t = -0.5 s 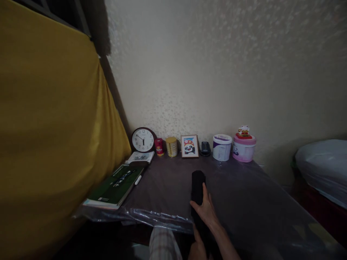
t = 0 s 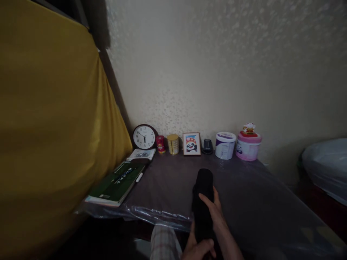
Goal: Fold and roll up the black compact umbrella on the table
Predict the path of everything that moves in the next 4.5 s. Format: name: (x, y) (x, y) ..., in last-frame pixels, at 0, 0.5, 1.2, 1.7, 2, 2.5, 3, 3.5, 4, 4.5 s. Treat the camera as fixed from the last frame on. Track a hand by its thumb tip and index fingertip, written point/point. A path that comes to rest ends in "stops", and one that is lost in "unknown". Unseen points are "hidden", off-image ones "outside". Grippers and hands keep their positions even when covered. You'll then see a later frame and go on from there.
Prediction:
black compact umbrella: (203, 205) (201, 197) (202, 200) (203, 199) (203, 200) (202, 199) (197, 194) stops
left hand: (212, 241)/(201, 219) (203, 250)/(191, 220) (208, 244)/(191, 215) (208, 237)/(192, 209) (205, 233)/(187, 201) (204, 226)/(194, 196) (198, 218)/(189, 193) (193, 217)/(186, 190) (191, 223)/(190, 195) (190, 223)/(191, 195)
right hand: (203, 193)/(211, 185) (195, 193)/(212, 180) (199, 192)/(212, 180) (202, 190)/(212, 180) (202, 190)/(214, 183) (204, 191)/(210, 184) (205, 192)/(202, 195) (202, 193)/(199, 198) (196, 195)/(196, 192) (201, 195)/(198, 195)

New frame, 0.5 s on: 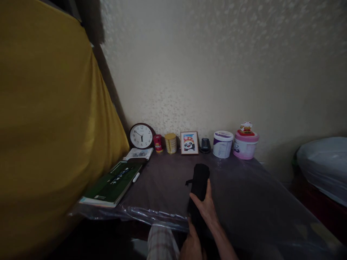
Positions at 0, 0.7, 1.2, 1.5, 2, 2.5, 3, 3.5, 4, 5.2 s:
black compact umbrella: (198, 196) (199, 199) (201, 199) (200, 200) (199, 198) (194, 194) (193, 194) (192, 196) (192, 195) (190, 198)
left hand: (200, 249)/(189, 219) (205, 243)/(188, 215) (205, 237)/(189, 209) (202, 233)/(184, 201) (201, 226)/(192, 196) (195, 217)/(186, 192) (190, 217)/(183, 190) (189, 223)/(187, 194) (187, 223)/(188, 195) (187, 227)/(181, 199)
right hand: (193, 192)/(209, 179) (196, 192)/(209, 179) (199, 190)/(209, 179) (199, 190)/(211, 182) (202, 191)/(207, 183) (202, 192)/(199, 195) (199, 193)/(196, 197) (194, 195)/(193, 192) (198, 194)/(196, 195) (195, 186)/(191, 186)

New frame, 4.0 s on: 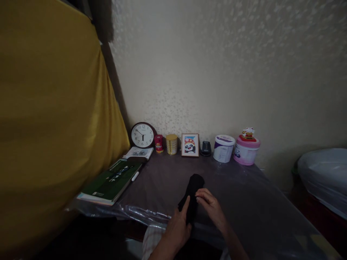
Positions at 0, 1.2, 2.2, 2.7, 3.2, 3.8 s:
black compact umbrella: (191, 198) (189, 200) (190, 199) (189, 201) (185, 198) (183, 196)
left hand: (185, 226)/(187, 197) (184, 230)/(180, 202) (177, 228)/(181, 203) (176, 227)/(176, 201) (172, 225)/(174, 201) (160, 216)/(167, 192)
right hand: (198, 197)/(195, 198) (195, 188)/(190, 188) (204, 192)/(199, 191) (205, 209)/(196, 211) (194, 209)/(182, 200) (221, 203)/(215, 201)

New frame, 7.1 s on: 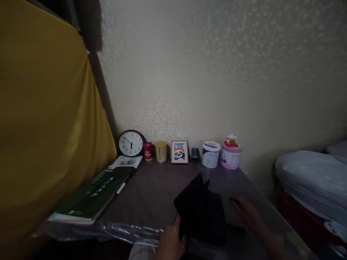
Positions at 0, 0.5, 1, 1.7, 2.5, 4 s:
left hand: (182, 238)/(181, 213) (183, 245)/(179, 211) (179, 238)/(181, 218) (184, 248)/(185, 217) (181, 242)/(186, 219) (186, 248)/(183, 217)
right hand: (230, 202)/(227, 201) (196, 186)/(193, 188) (185, 187)/(182, 188) (189, 198)/(186, 197) (194, 187)/(192, 183) (199, 200)/(198, 194)

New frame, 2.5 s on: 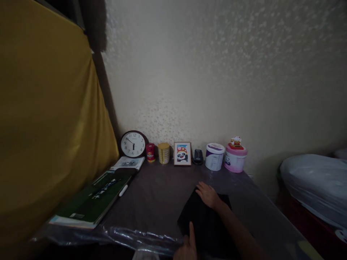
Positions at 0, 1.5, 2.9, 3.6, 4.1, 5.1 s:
left hand: (186, 250)/(191, 224) (192, 257)/(188, 224) (192, 258)/(186, 222) (200, 236)/(200, 220) (191, 238)/(200, 222) (193, 244)/(198, 223)
right hand: (198, 190)/(197, 186) (205, 206)/(203, 199) (188, 197)/(191, 189) (190, 199)/(187, 200) (198, 202)/(193, 198) (196, 197)/(193, 198)

